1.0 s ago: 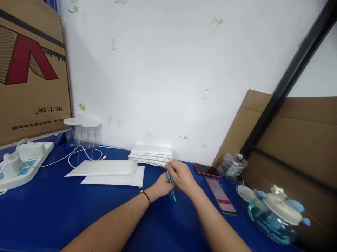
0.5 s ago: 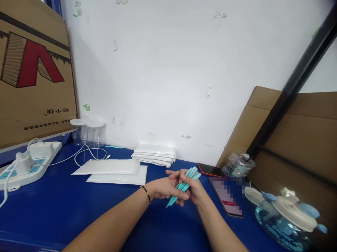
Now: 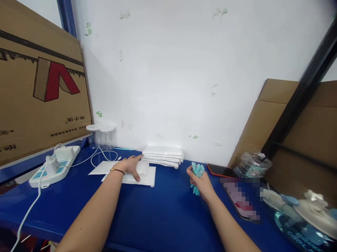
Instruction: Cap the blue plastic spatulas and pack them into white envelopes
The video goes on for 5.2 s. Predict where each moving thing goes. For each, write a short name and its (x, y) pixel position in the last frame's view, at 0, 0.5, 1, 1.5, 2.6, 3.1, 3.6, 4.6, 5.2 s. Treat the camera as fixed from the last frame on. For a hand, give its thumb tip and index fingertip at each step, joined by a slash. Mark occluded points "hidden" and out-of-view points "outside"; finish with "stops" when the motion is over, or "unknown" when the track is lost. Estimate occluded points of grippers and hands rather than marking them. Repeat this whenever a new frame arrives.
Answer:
bunch of blue plastic spatulas: (197, 178) (213, 163) (198, 140) (189, 155) hidden hidden hidden hidden hidden
white padded envelope: (119, 167) (152, 159) (178, 196) (169, 198) (178, 191) (175, 210) (171, 143) (168, 147) (168, 147)
white padded envelope: (132, 178) (132, 178) (132, 178) (132, 178) (132, 178) (132, 178) (132, 178) (161, 180) (166, 170)
left hand: (137, 181)/(143, 155) (158, 152)/(162, 144) (179, 184)/(200, 171) (175, 185)/(195, 175) (181, 171)/(185, 170) (195, 191)/(208, 200) (167, 158)/(168, 158) (177, 191)/(186, 175) (176, 181)/(181, 173)
right hand: (189, 169)/(190, 169) (208, 151)/(208, 156) (190, 125)/(188, 133) (174, 158)/(175, 155) (189, 158)/(185, 155) (206, 202)/(201, 192) (193, 132)/(190, 136) (186, 186)/(180, 175) (206, 168)/(195, 168)

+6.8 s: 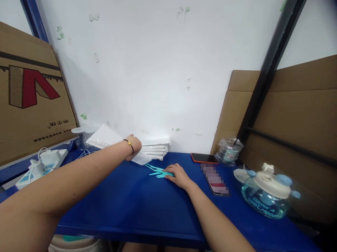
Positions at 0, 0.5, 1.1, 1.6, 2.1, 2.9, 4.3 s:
white padded envelope: (116, 142) (94, 173) (92, 171) stops
blue plastic spatula: hidden (148, 164) (159, 165) (164, 167) (159, 165) hidden hidden
left hand: (131, 162)/(138, 155) (113, 178)/(127, 158) (153, 164)/(153, 166) (158, 166)/(158, 167) (156, 173)/(155, 172) (152, 165)/(152, 164) (161, 170)/(162, 170)
right hand: (165, 176)/(162, 172) (163, 181)/(160, 175) (169, 167)/(168, 163) (174, 167)/(174, 169) (179, 168)/(179, 168) (182, 166)/(183, 167) (174, 176)/(177, 174)

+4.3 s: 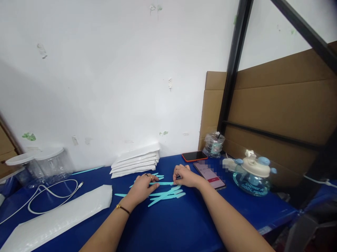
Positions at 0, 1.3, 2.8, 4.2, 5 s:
left hand: (159, 184)/(159, 182) (150, 178)/(150, 180) (157, 184)/(155, 185) (153, 182)/(153, 180) (153, 179)/(152, 181)
right hand: (174, 185)/(175, 183) (180, 174)/(181, 174) (173, 186)/(175, 184) (180, 169)/(180, 170) (178, 169)/(177, 171)

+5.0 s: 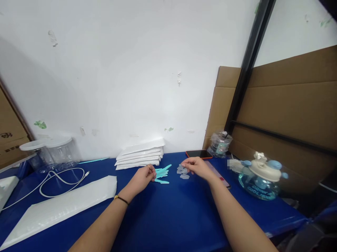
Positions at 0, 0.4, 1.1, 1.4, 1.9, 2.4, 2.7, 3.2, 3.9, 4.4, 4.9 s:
blue plastic spatula: (162, 169) (160, 166) (159, 168) (160, 169) (165, 194) (160, 198) stops
blue plastic spatula: (160, 181) (160, 181) (160, 181) (160, 181) (160, 181) (160, 182) (161, 182) (163, 183) (160, 191) stops
clear plastic cap: (182, 165) (179, 162) (174, 164) (171, 167) (175, 193) (175, 196) stops
clear plastic cap: (185, 176) (185, 176) (185, 176) (185, 176) (185, 176) (181, 178) (174, 180) (173, 182) (173, 189) stops
clear plastic cap: hidden hidden hidden hidden hidden hidden hidden hidden hidden (182, 173) (174, 179)
left hand: (156, 173)/(156, 176) (157, 170)/(156, 176) (156, 170)/(155, 174) (157, 171)/(157, 175) (164, 197)/(163, 196) (156, 181)/(156, 181) (159, 181)/(158, 183) (158, 182)/(158, 184) (159, 185)/(160, 186) (155, 179)/(154, 182) (157, 180)/(156, 184)
right hand: (183, 166)/(181, 167) (180, 164)/(178, 161) (177, 164)/(176, 162) (175, 167)/(173, 165) (182, 172)/(181, 172) (185, 179)/(184, 179) (180, 180)/(178, 182) (179, 181)/(177, 183) (180, 179)/(177, 181) (186, 175)/(185, 176) (178, 178)/(176, 181)

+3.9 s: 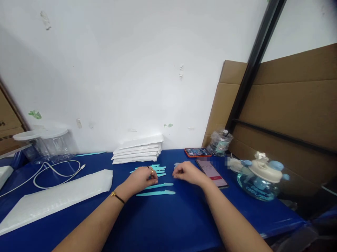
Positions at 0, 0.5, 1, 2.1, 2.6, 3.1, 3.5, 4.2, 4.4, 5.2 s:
blue plastic spatula: hidden (156, 173) (158, 177) (157, 185) stops
blue plastic spatula: hidden hidden hidden (152, 175) (156, 179) (158, 179) (160, 181) (156, 181) stops
clear plastic cap: hidden (179, 170) (170, 175) (171, 184) stops
clear plastic cap: hidden hidden hidden (183, 169) (172, 175) (169, 177) (167, 180) stops
clear plastic cap: hidden hidden hidden hidden hidden hidden hidden (178, 172) (174, 173) (170, 177)
left hand: (155, 181)/(156, 182) (151, 174)/(150, 177) (153, 176)/(152, 180) (149, 174)/(149, 173) (151, 179)/(150, 180) (154, 179)/(153, 181) (156, 180)/(157, 181) (152, 172)/(150, 176) (154, 174)/(152, 177) (151, 171)/(156, 171)
right hand: (176, 176)/(174, 177) (184, 172)/(183, 173) (174, 175)/(172, 178) (186, 167)/(183, 167) (175, 176)/(175, 177) (171, 180)/(171, 179) (169, 179)/(168, 179) (180, 172)/(179, 174) (176, 173)/(174, 175) (189, 166)/(184, 165)

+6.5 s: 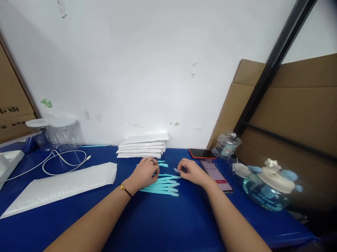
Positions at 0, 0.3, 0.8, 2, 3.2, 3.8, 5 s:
blue plastic spatula: hidden hidden hidden (163, 166) (160, 172) stops
blue plastic spatula: hidden hidden hidden hidden (157, 163) (161, 163) (162, 173)
clear plastic cap: (177, 170) (176, 174) (172, 177) (176, 180) stops
clear plastic cap: hidden hidden hidden hidden (180, 167) (176, 164) (172, 176)
left hand: (156, 173)/(157, 176) (157, 174)/(157, 177) (158, 175)/(158, 178) (155, 164)/(154, 169) (153, 167)/(153, 167) (155, 161)/(155, 165) (152, 162)/(154, 159)
right hand: (181, 172)/(180, 173) (181, 175)/(179, 177) (176, 177)/(173, 179) (183, 165)/(182, 167) (183, 167)/(181, 168) (179, 162)/(177, 162) (187, 159)/(183, 157)

